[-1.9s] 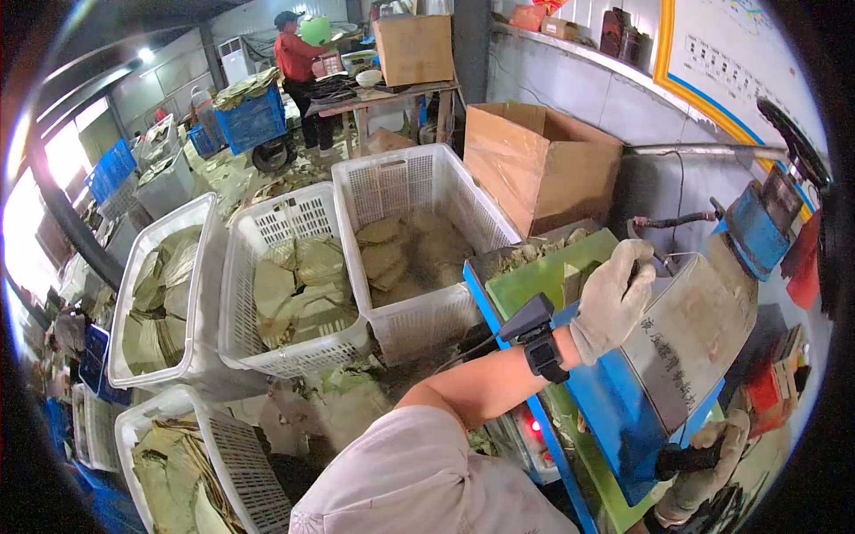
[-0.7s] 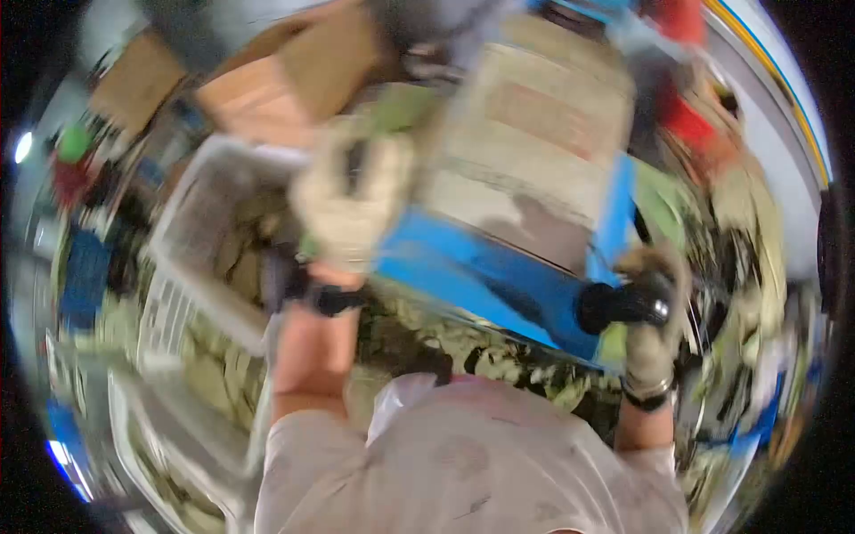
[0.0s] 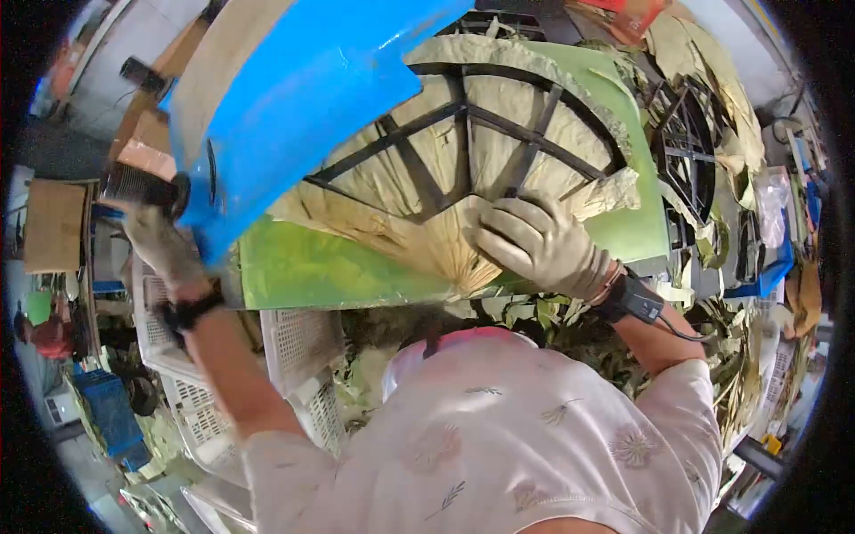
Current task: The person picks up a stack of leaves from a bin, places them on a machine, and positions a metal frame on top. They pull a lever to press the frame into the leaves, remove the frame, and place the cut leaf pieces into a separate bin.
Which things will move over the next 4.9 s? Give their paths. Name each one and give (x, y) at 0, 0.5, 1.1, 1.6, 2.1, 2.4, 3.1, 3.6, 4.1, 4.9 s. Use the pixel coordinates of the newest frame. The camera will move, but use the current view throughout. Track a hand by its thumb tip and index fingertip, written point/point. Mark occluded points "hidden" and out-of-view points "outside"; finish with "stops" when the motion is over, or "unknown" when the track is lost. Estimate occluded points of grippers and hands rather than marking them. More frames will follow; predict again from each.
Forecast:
blue press swing arm: (287, 100) (308, 10) stops
wide fan-shaped metal cutting frame: (465, 140) (465, 140) (465, 140) (486, 179) (468, 185) (489, 194) (732, 227) (755, 241) (743, 270) hidden
fan-shaped stack of dried leaves: (448, 167) (448, 167) (448, 167) (479, 187) (441, 189) (441, 187) (473, 188) (473, 188) (459, 195) (397, 182)
bunch of leaf trimmings: (448, 247) (430, 217) (759, 261) (731, 383) (731, 383) (731, 383) (731, 383) (731, 383) (731, 383) hidden
left hand: (165, 200)/(145, 197) (302, 214)/(319, 204) (520, 236)/(522, 201) (513, 288)/(512, 264) (525, 293)/(493, 239) (524, 308)/(480, 265) (510, 276)/(498, 234) (512, 271)/(494, 227) (519, 304)/(512, 266) (336, 336)/(342, 317)
right hand: (505, 247)/(478, 230) (525, 237)/(498, 195) (763, 374)/(781, 365) (681, 263)/(697, 235) (542, 218)/(515, 201) (548, 243)/(534, 226) (711, 286)/(714, 276) (719, 204)/(732, 199) (553, 162)/(562, 152) (425, 85)/(428, 79)

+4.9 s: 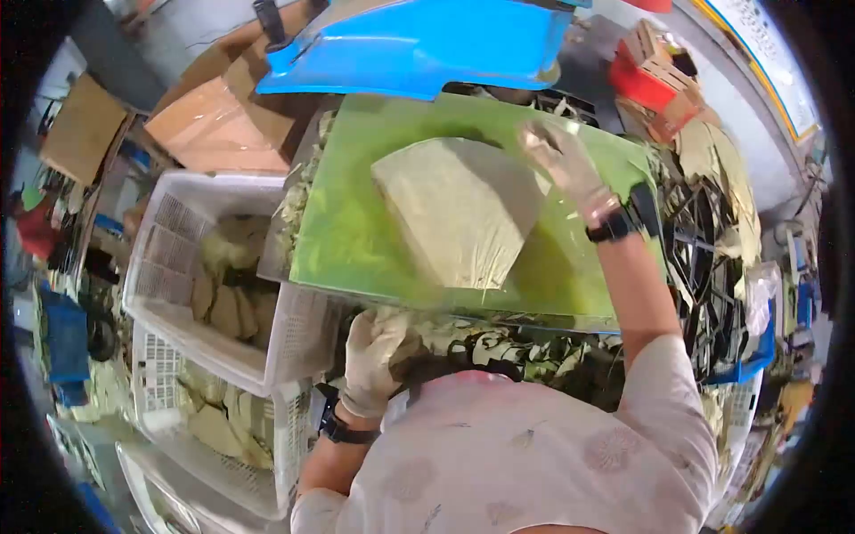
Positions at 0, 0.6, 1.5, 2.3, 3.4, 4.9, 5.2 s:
fan-shaped stack of dried leaves: (461, 211) (438, 257) (169, 483) (181, 512) outside stops
stack of large pale green leaves: hidden hidden outside outside outside (137, 460) (106, 435)
left hand: (393, 321)/(395, 308) (420, 342)/(400, 316) (187, 512)/(182, 508) (171, 531)/(173, 532) outside (195, 530)/(180, 496) (147, 502)/(137, 482)
right hand: (523, 137)/(519, 134) (465, 212)/(459, 180) (265, 437)/(264, 417) (216, 441)/(219, 429) (271, 516)/(271, 511) (159, 443)/(163, 442) (163, 455)/(159, 436)

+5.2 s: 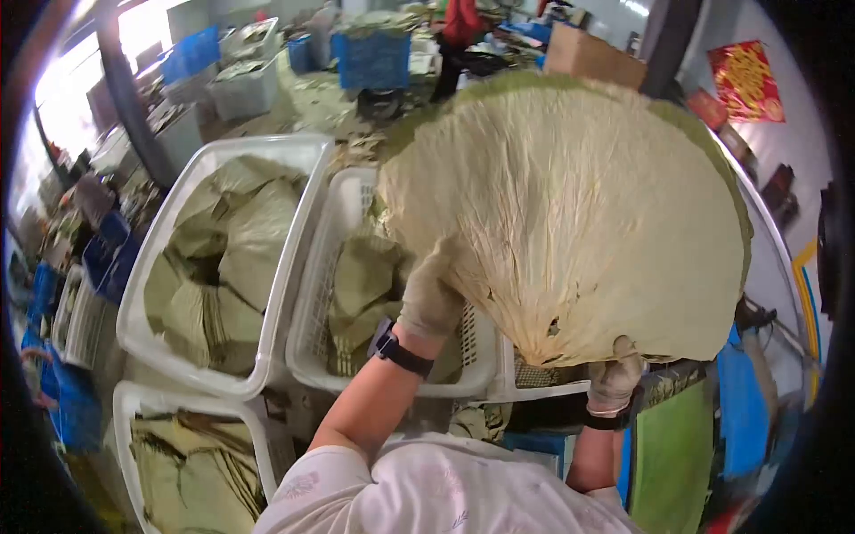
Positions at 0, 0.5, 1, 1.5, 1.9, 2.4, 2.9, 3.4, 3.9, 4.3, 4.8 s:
stack of large pale green leaves: (561, 220) (608, 281) (624, 389) (652, 460) (641, 486) (654, 480) (652, 480) (650, 477) (640, 482) stops
black wedge-shaped metal cutting frame: hidden hidden hidden hidden hidden hidden hidden hidden (710, 483) (703, 456) (703, 457)
left hand: (439, 245)/(467, 233) (525, 276)/(542, 269) (557, 342)/(580, 344) (644, 463)/(645, 461) (671, 460)/(678, 455) (711, 444)/(720, 421) (675, 524)/(682, 519) stops
right hand: (605, 348)/(612, 339) (662, 412)/(659, 393) (651, 506)/(651, 498) outside outside outside unknown

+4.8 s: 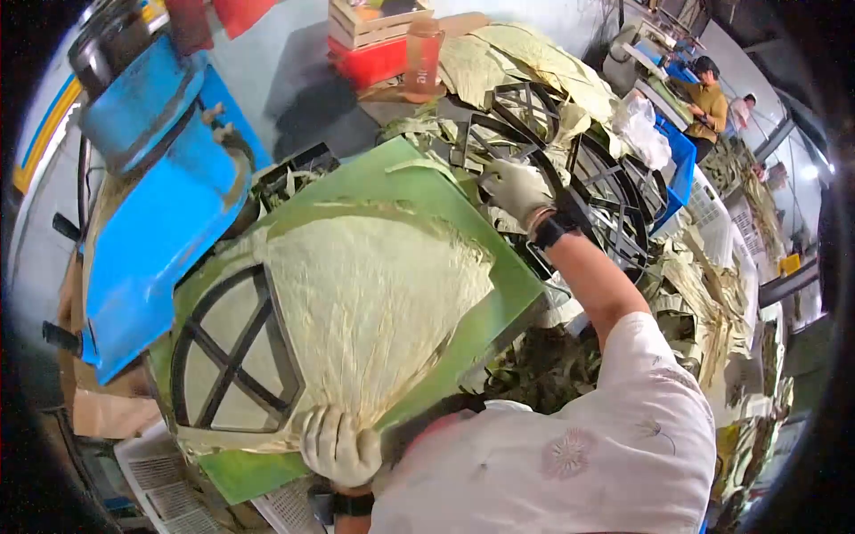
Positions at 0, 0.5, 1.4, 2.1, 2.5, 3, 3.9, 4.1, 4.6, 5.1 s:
blue press swing arm: (160, 240) (160, 240) (160, 240) (160, 240) (160, 240) (160, 240) (158, 330) (179, 357) (261, 339) (302, 273)
black wedge-shaped metal cutting frame: (505, 163) (510, 156) (358, 287) (356, 290) (352, 285) (337, 292) (355, 269) (354, 287) hidden hidden
left hand: (360, 431)/(347, 417) (358, 424)/(346, 416) (367, 430)/(350, 417) (299, 396)/(286, 391) (306, 387)/(295, 384) (90, 347)/(69, 344) (94, 424)/(72, 420) (166, 491)/(128, 482) (179, 527)/(169, 500) (253, 503)/(225, 482)
right hand: (483, 185)/(486, 173) (515, 165)/(518, 154) (364, 316)/(354, 292) (374, 319)/(356, 296) (364, 313)/(353, 295) (370, 312)/(367, 301) (361, 310)/(352, 288) (358, 320)/(347, 299) (447, 402)/(364, 391) (500, 208)/(452, 206)

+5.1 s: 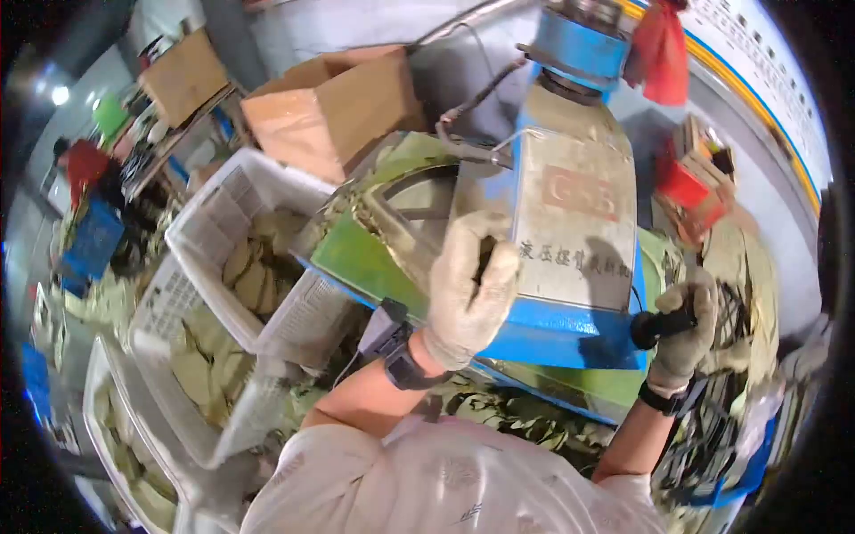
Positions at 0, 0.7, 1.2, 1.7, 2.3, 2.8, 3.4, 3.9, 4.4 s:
blue press swing arm: (561, 234) (565, 226) (467, 197) (466, 181) (447, 159) (479, 109) stops
bunch of leaf trimmings: hidden hidden hidden hidden (483, 314) (468, 289) (487, 280) (680, 236) hidden
left hand: (502, 244)/(505, 219) (506, 262)/(494, 247) (332, 105)/(345, 116) (332, 102)/(346, 102) (342, 55)/(355, 71) (352, 232)/(353, 215) (391, 202)/(386, 182) (520, 320)/(523, 288) (501, 331)/(511, 300)
right hand: (708, 287)/(691, 270) (707, 295)/(682, 283) (459, 219)/(434, 210) (389, 187)/(370, 187) (493, 339)/(526, 300) (513, 317)/(510, 290) (525, 326)/(536, 295) (697, 332)/(693, 321) unknown

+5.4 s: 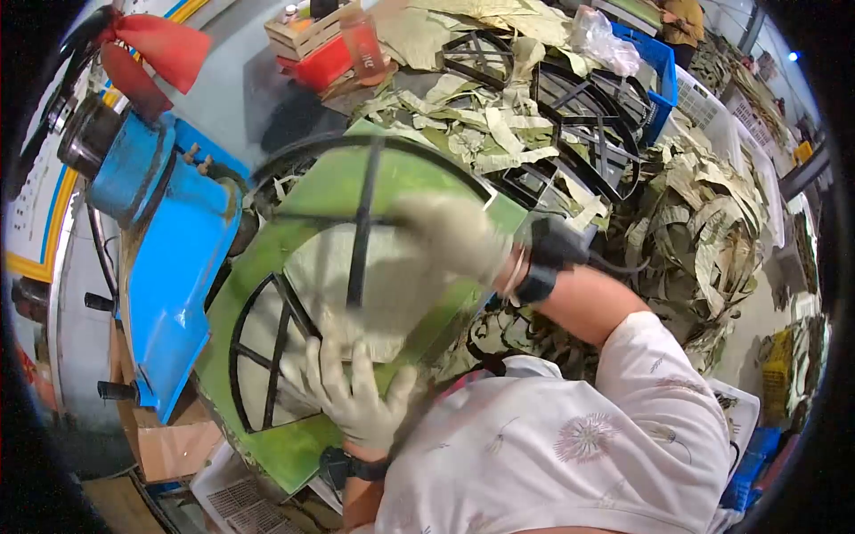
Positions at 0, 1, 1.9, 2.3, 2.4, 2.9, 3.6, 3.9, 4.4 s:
stack of large pale green leaves: (341, 314) (341, 314) (341, 314) (341, 314) (334, 317) (352, 346) (303, 342) (336, 406) (349, 503)
black wedge-shaped metal cutting frame: (274, 358) (272, 362) (484, 114) (483, 120) (483, 120) (483, 120) hidden hidden hidden
black wedge-shaped metal cutting frame: (367, 220) (574, 128) (574, 128) (574, 128) (574, 128) hidden hidden hidden hidden
left hand: (407, 366)/(356, 338) (339, 393)/(284, 386) (363, 378)/(320, 372) (388, 376)/(336, 369) (407, 373)/(354, 360) (358, 407)/(345, 392) (307, 492)/(293, 489) (336, 487)/(327, 475) outside
right hand: (409, 232)/(395, 210) (286, 336)/(279, 330) (498, 136)/(503, 127) (414, 160)/(410, 141) (359, 203)/(356, 186) (377, 272)/(374, 250) (229, 347)/(232, 321) (279, 412)/(275, 384) (289, 462)/(277, 438)

